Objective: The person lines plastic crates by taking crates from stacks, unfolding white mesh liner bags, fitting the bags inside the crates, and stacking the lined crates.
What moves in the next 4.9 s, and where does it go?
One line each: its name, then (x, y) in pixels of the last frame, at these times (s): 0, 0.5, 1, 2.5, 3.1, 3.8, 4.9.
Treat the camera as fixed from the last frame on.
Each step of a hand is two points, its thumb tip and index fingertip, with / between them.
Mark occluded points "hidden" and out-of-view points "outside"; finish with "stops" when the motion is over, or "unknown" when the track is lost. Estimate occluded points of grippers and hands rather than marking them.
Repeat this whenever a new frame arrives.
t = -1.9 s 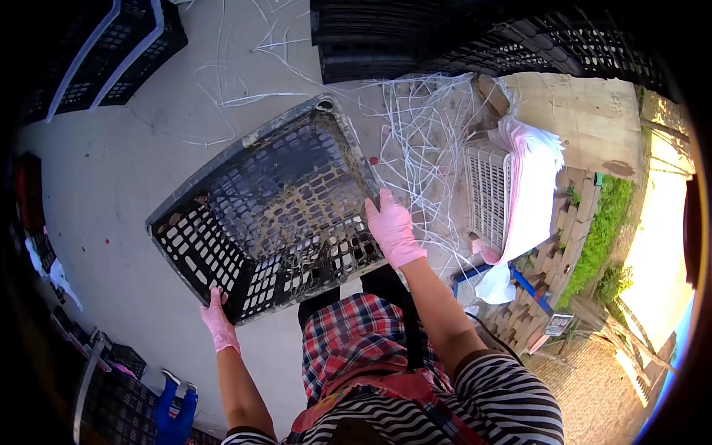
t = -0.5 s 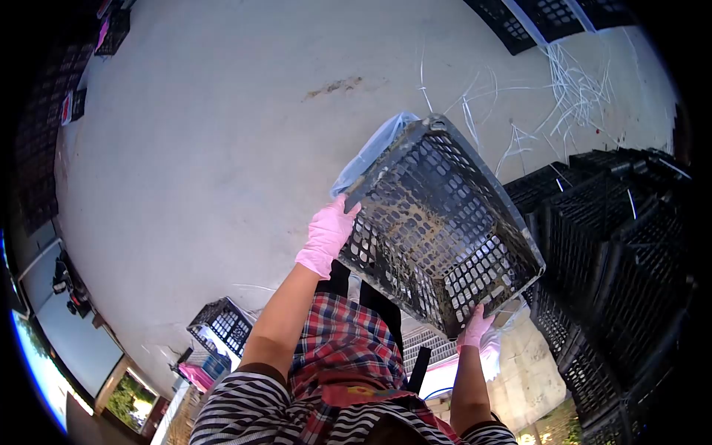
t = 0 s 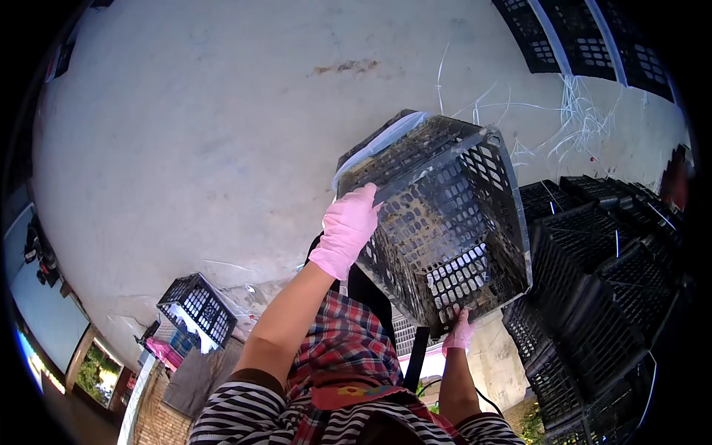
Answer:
mud-stained black plastic crate: (436, 228) (430, 238) (421, 211) (241, 169) (282, 137) stops
white mesh liner bag: (378, 145) (378, 145) (378, 145) (427, 197) (420, 199) (406, 202) (484, 211)
left hand: (383, 201)/(368, 195) (388, 202)/(368, 199) (388, 205)/(372, 184) (202, 248)/(197, 231) (281, 203)/(281, 205) (349, 167)/(352, 167) (461, 149)/(466, 148)
right hand: (465, 309)/(471, 309) (463, 309)/(466, 309) (465, 311)/(466, 316) (440, 261)/(449, 274) (437, 271)/(428, 266) (429, 278)/(427, 274) (569, 269)/(570, 255)

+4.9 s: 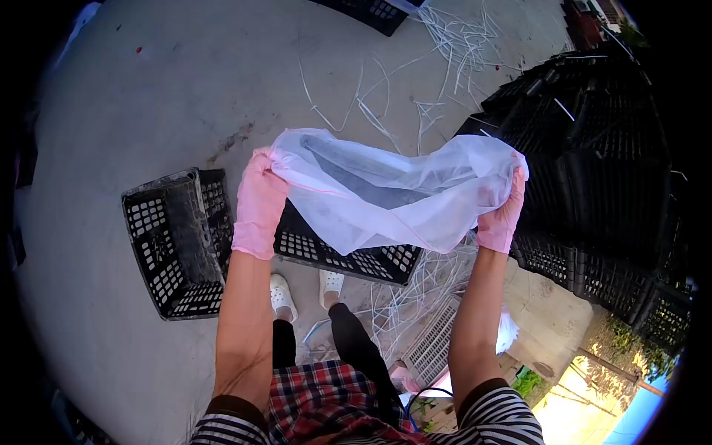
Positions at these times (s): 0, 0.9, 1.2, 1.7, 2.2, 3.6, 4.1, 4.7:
white mesh liner bag: (389, 191) (112, 317) (127, 305) (193, 257) (188, 254) (203, 269) (198, 272) (169, 265)
left hand: (277, 164)/(281, 158) (99, 369)/(99, 361) (149, 376)/(150, 369) (224, 340)/(229, 336) (197, 285)/(199, 289) (207, 348)/(203, 346) (185, 349)/(190, 350) (157, 334)/(162, 331)
right hand: (519, 173)/(508, 157) (26, 230)/(35, 210) (67, 230)/(77, 217) (195, 168)/(213, 150) (187, 209)/(165, 199) (194, 271)/(193, 268) (182, 253)/(178, 249) (114, 202)/(119, 196)

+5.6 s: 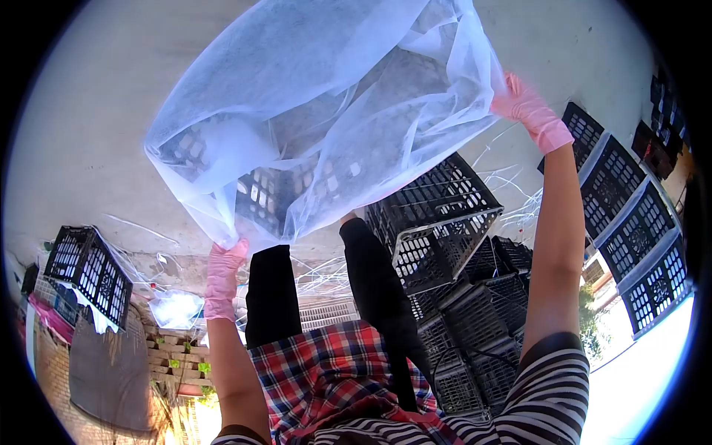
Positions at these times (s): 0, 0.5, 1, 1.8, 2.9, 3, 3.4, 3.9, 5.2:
black plastic crate: (432, 222) (432, 222) (432, 222) (433, 224) (290, 312) (269, 309) (212, 309) stops
white mesh liner bag: (328, 122) (323, 125) (320, 121) (309, 99) stops
left hand: (244, 240)/(239, 230) (286, 242)/(280, 235) (281, 229)/(282, 232) (286, 298)/(284, 294) (278, 362)/(272, 358) (275, 352)/(270, 346) (300, 255)/(312, 224) (360, 209)/(350, 175) (419, 381)/(421, 366)
right hand: (488, 98)/(485, 81) (487, 121)/(489, 121) (477, 105)/(473, 102) (446, 262)/(449, 260) (296, 370)/(297, 368) (275, 366)/(275, 365) (214, 334)/(218, 326) (237, 340)/(233, 335) (408, 419)/(406, 414)

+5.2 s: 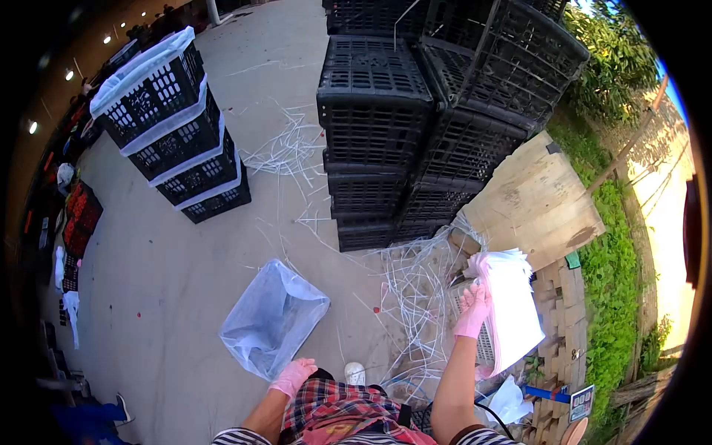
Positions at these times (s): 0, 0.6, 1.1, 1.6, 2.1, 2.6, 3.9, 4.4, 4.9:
black plastic crate: (517, 67) (517, 67) (530, 55) (598, 184) (476, 337) (280, 318) (271, 316) (274, 312) (271, 317)
left hand: (315, 367)/(311, 361) (304, 257)/(306, 250) (311, 243)/(313, 238) (490, 144)/(476, 149) (383, 321)/(381, 324) (218, 350)/(216, 349) (214, 366)/(207, 367) (235, 385)/(229, 383) (234, 383)/(231, 383)
right hand: (483, 288)/(484, 284) (456, 55)/(510, 51) (591, 63)/(599, 39) unknown

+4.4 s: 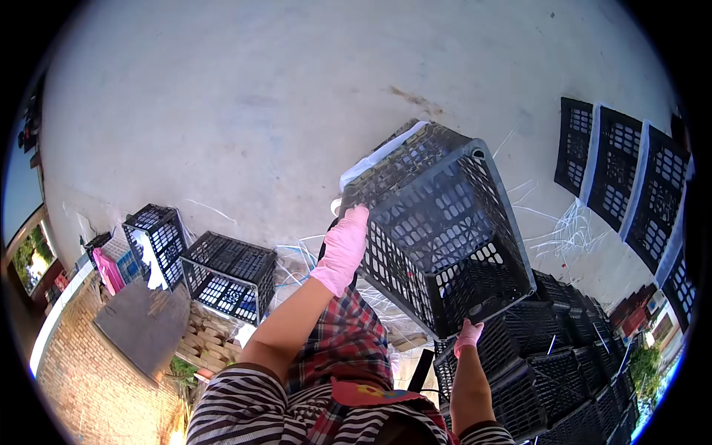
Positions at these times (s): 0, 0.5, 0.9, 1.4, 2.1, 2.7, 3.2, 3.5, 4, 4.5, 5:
black plastic crate: (443, 234) (441, 232) (435, 228) (438, 231) (443, 219) stops
white mesh liner bag: hidden hidden hidden hidden hidden hidden hidden hidden (363, 374) (396, 419) outside
left hand: (362, 225)/(366, 209) (366, 225)/(367, 215) (358, 220)/(360, 211) (363, 220)/(366, 210) (412, 321)/(447, 308) (416, 305)/(430, 296) (391, 330)/(413, 331) (357, 345)/(367, 338) (355, 355)/(360, 348) (390, 409)/(396, 400) outside
right hand: (464, 319)/(472, 315) (465, 317)/(473, 316) (461, 324)/(469, 317) (462, 322)/(467, 314) (460, 347)/(465, 341) (341, 375)/(339, 375) (362, 366)/(357, 371) (361, 362)/(357, 361) (357, 375)/(354, 374) (395, 410)/(396, 408) outside

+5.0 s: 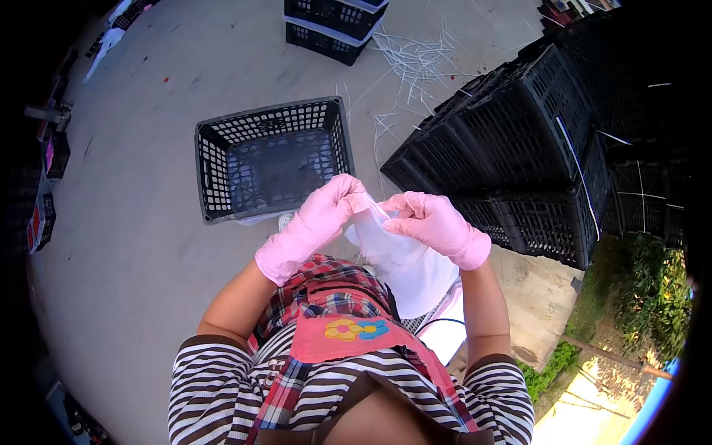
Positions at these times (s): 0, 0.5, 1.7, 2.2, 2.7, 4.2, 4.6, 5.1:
white mesh liner bag: (400, 254) (305, 152) (287, 151) (256, 157) (258, 155) (272, 152) (276, 153) (266, 161)
left hand: (365, 200)/(362, 199) (259, 82)/(251, 87) (244, 183)/(250, 182) (172, 183)/(173, 177) (169, 162)/(171, 165) (208, 178)/(207, 184) (212, 183)/(219, 187) (192, 202)/(198, 197)
right hand: (393, 221)/(395, 215) (381, 126)/(377, 111) (295, 180)/(295, 169) (357, 156)/(358, 148) (367, 161)/(371, 159) (360, 187)/(361, 186) (372, 187)/(367, 187) (375, 190)/(367, 194)

